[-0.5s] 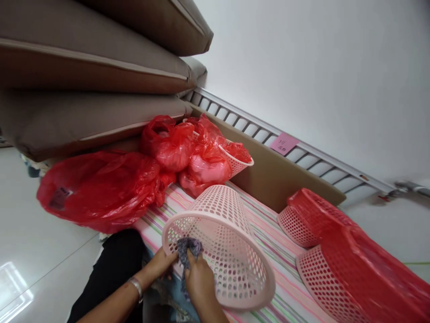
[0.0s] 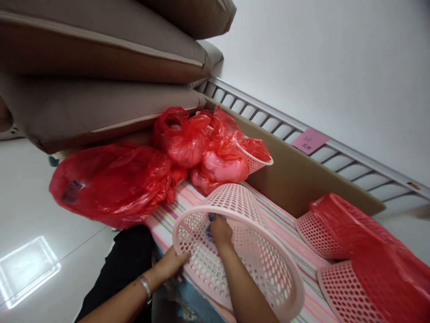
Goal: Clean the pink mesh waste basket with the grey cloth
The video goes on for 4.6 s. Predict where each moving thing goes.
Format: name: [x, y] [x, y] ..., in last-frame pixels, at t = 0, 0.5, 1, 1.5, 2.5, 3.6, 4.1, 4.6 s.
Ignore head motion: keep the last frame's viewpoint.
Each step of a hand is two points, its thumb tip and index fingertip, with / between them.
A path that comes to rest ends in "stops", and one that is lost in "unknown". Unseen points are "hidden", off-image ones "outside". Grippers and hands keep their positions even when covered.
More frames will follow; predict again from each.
pink mesh waste basket: [236, 249] [233, 248] [226, 248] [230, 240] [227, 238] [229, 241] [231, 237] [225, 236]
grey cloth: [211, 226] [206, 231] [202, 243] [209, 227] [205, 222] [199, 249] [209, 225] [192, 254]
left hand: [193, 252]/[193, 248] [193, 251]/[191, 250] [186, 239]/[186, 243] [188, 244]/[188, 245] [187, 245]/[188, 244] [191, 247]/[194, 260] [186, 238]/[188, 254] [187, 241]/[188, 255]
right hand: [217, 222]/[215, 218] [206, 239]/[205, 227] [207, 256]/[204, 239] [212, 213]/[212, 208] [208, 228]/[207, 220] [204, 263]/[203, 245] [214, 214]/[213, 211] [196, 272]/[194, 249]

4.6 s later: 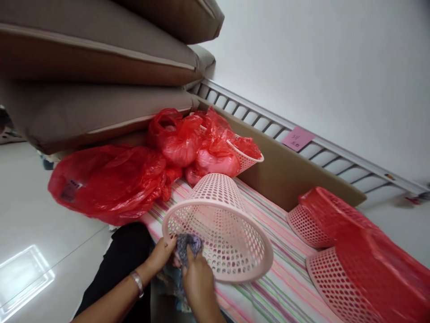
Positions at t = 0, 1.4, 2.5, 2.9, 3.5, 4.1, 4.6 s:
pink mesh waste basket: [217, 229] [222, 228] [218, 226] [217, 226] [221, 224] [231, 242] [234, 243]
grey cloth: [187, 248] [192, 255] [197, 226] [189, 245] [200, 218] [203, 242] [208, 226]
left hand: [181, 235]/[183, 248] [186, 240]/[187, 248] [181, 234]/[182, 247] [181, 233]/[183, 246] [179, 231]/[181, 247] [190, 243]/[191, 258] [190, 243]/[191, 257]
right hand: [191, 264]/[189, 243] [196, 273]/[193, 251] [199, 233]/[198, 222] [192, 261]/[191, 242] [205, 208]/[204, 206] [205, 255]/[204, 239] [211, 228]/[211, 223]

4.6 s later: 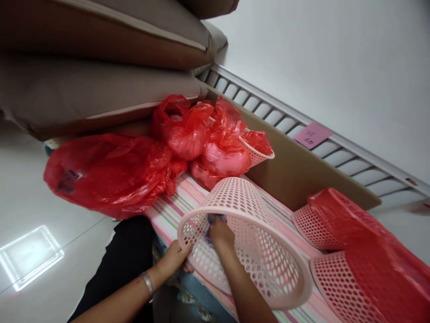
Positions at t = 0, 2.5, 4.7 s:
grey cloth: [213, 223] hidden [220, 233]

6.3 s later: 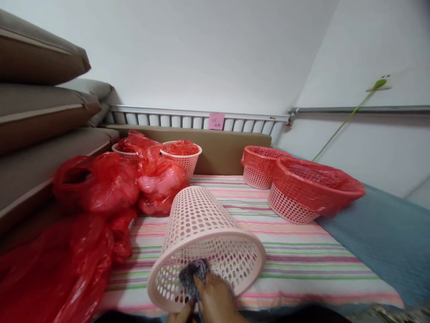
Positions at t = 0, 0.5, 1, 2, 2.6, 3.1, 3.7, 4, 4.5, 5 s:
pink mesh waste basket: hidden hidden [209, 229] [214, 223] [212, 223] stops
grey cloth: [193, 275] [189, 239] [197, 237] [197, 234] [202, 247] [200, 222] [200, 248] [199, 218] [197, 218] [198, 237]
right hand: [203, 292]/[194, 277] [187, 218]/[187, 210] [202, 251]/[198, 241] [198, 222]/[198, 219] [206, 260]/[203, 248] [198, 209]/[199, 207] [206, 266]/[202, 253] [200, 224]/[200, 221] [199, 210]/[199, 210] [202, 248]/[200, 241]

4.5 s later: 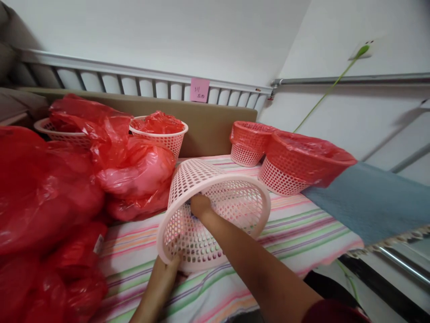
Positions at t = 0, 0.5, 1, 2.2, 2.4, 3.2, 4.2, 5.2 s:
grey cloth: [192, 212] [199, 238] [202, 250] [199, 242] [202, 257] [194, 214] [192, 212] [196, 244]
left hand: [186, 247]/[177, 236] [189, 247]/[183, 241] [184, 244]/[185, 246] [193, 249]/[193, 244] [190, 248]/[197, 259] [183, 245]/[184, 243] stops
right hand: [194, 202]/[193, 202] [208, 251]/[202, 241] [213, 269]/[204, 254] [205, 254]/[200, 246] [213, 275]/[203, 259] [193, 202]/[192, 200] [193, 208]/[192, 206] [200, 256]/[195, 244]

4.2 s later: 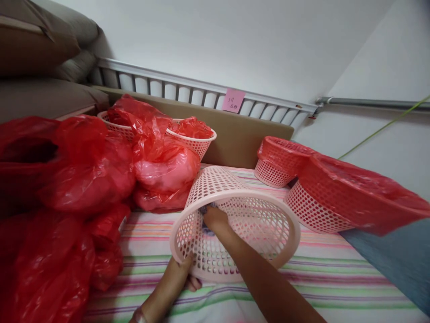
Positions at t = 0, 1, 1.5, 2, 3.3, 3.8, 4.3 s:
grey cloth: [206, 218] [206, 251] [204, 218] [207, 225] [203, 220] [212, 238] [214, 263]
left hand: [197, 249]/[196, 247] [194, 246]/[195, 248] [194, 246]/[192, 244] [202, 254]/[199, 248] [191, 243]/[189, 239] [204, 257]/[199, 246] unknown
right hand: [208, 214]/[207, 212] [209, 265]/[205, 251] [206, 219]/[205, 217] [206, 222]/[206, 221] [205, 213]/[204, 209] [211, 233]/[209, 227] [224, 284]/[214, 262]

